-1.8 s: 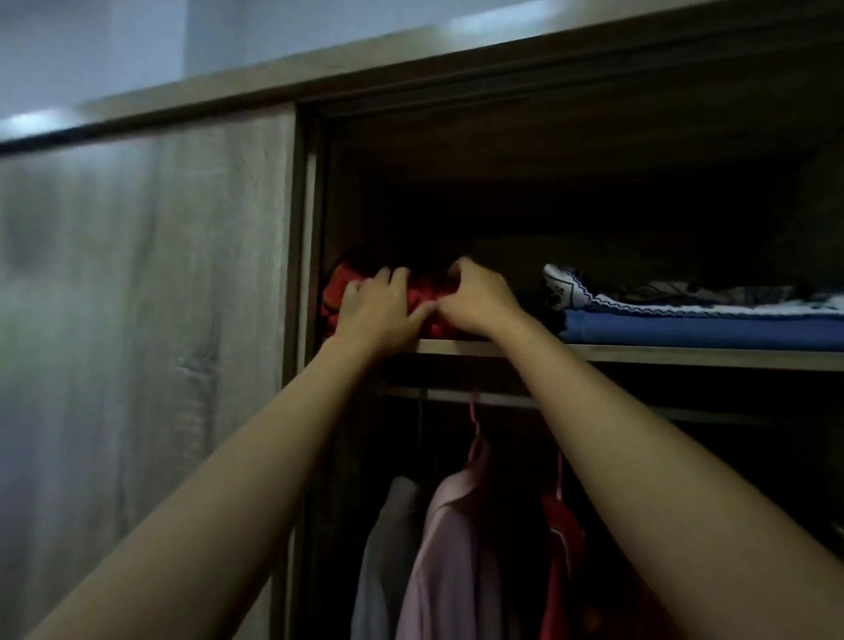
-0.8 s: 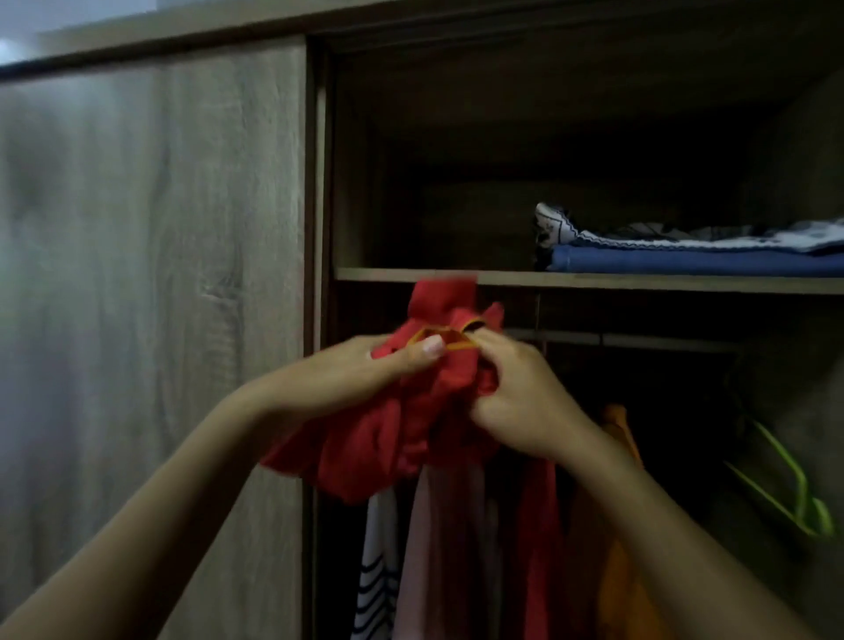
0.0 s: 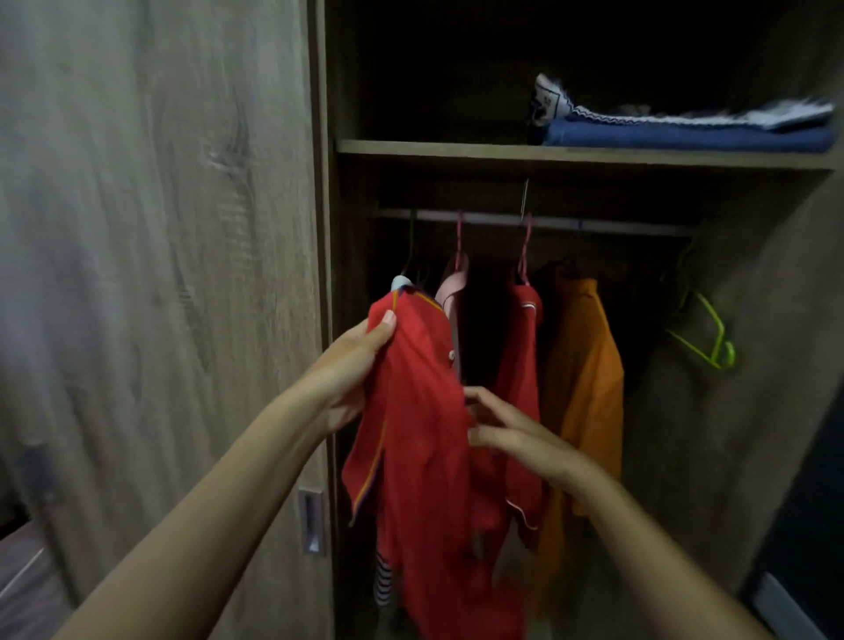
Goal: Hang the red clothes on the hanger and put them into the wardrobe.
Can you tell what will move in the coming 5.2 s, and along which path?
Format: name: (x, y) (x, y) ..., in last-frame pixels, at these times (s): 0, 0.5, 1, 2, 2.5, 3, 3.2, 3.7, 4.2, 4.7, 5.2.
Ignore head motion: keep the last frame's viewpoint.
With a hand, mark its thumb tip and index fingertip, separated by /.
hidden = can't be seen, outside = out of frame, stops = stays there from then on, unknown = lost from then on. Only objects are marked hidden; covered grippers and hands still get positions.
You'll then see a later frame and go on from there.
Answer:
red polo shirt with striped trim: (425, 468) (416, 485) (412, 523) (439, 510) (504, 447) (547, 383) (553, 363) (553, 351) (519, 386) (490, 443) (487, 478)
lime green plastic hanger: (702, 323) (702, 323) (702, 323) (702, 323) (702, 323) (684, 266) (677, 274) (636, 295) (621, 297) (617, 292) (560, 277)
left hand: (398, 315)/(420, 315) (411, 316)/(426, 332) (399, 326)/(400, 294) (390, 337)/(379, 336) (512, 292)/(494, 298) (554, 271)/(539, 274) (553, 268)/(534, 277) (547, 268)/(529, 275) (517, 276)/(506, 281) (497, 307)/(481, 320) (506, 331)/(492, 347)
right hand: (460, 443)/(443, 402) (452, 417)/(435, 395) (415, 396)/(438, 408) (546, 375)/(507, 369) (593, 387)/(569, 381) (647, 291)/(665, 273) (653, 305)/(687, 278) (639, 269)/(637, 270) (637, 247)/(625, 275) (649, 266)/(622, 286) (611, 270)/(597, 273)

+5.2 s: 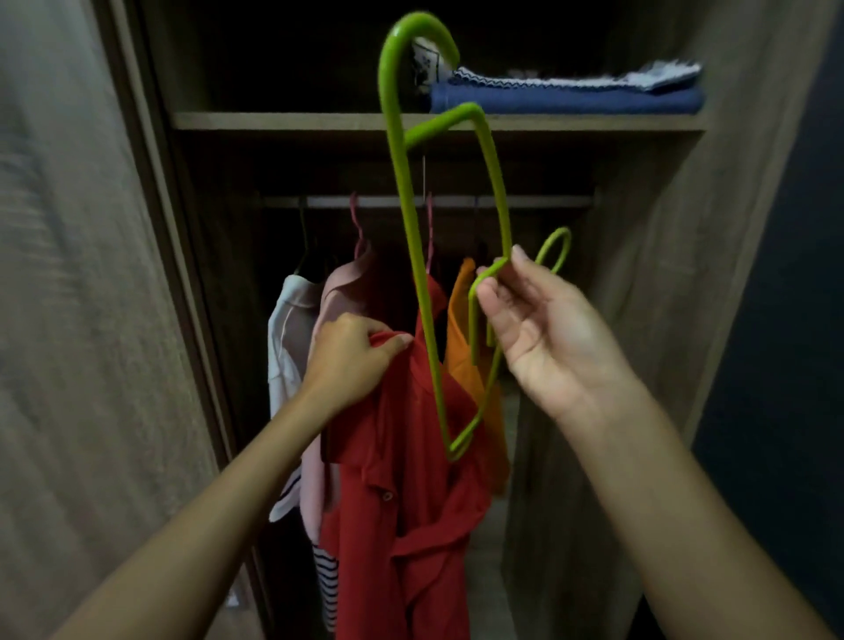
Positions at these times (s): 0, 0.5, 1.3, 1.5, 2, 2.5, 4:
red polo shirt with striped trim: (406, 501) (395, 506) (453, 493) (482, 481) (549, 368) (542, 350) (478, 414)
lime green plastic hanger: (462, 264) (429, 390) (560, 348) (570, 332) (566, 239) (551, 203) hidden
left hand: (410, 331)/(398, 350) (377, 332)/(379, 356) (448, 395)/(444, 394) (483, 387)/(483, 399) (480, 314)/(481, 272) (477, 329)/(491, 279) (323, 361)/(321, 311)
right hand: (507, 254)/(493, 259) (460, 367)/(457, 371) (505, 330)/(497, 352) (489, 341)/(510, 351) (526, 281)/(530, 282) (526, 221)/(521, 231) (402, 428)/(407, 390)

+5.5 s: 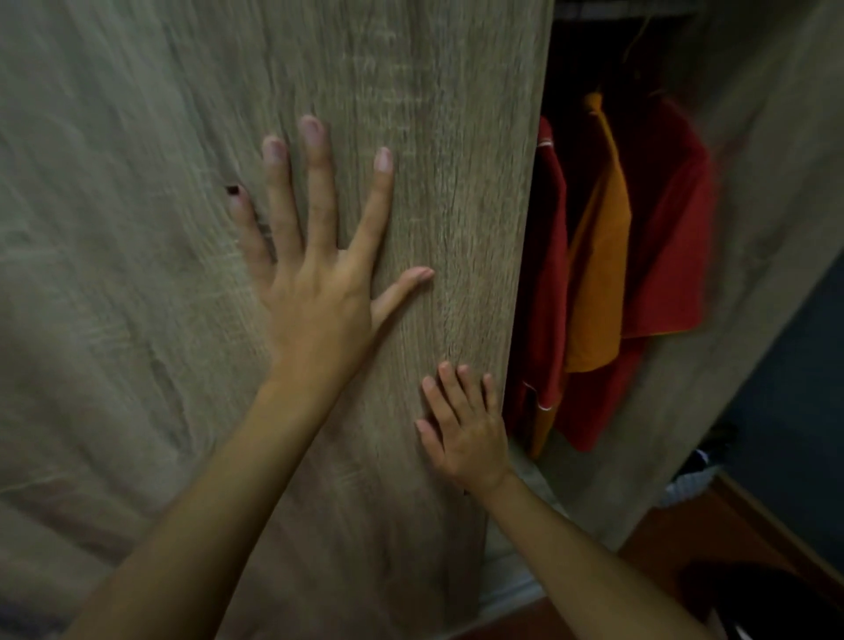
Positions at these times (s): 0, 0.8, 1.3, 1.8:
wooden sliding wardrobe door: (264, 317) (590, 242) (674, 221) (700, 224)
left hand: (433, 255)/(369, 148) (711, 224)/(716, 102) (800, 205)/(824, 91) (813, 202)/(827, 93)
right hand: (421, 412)/(432, 367) (610, 375)/(649, 322) (670, 365)/(721, 303) (683, 363)/(729, 300)

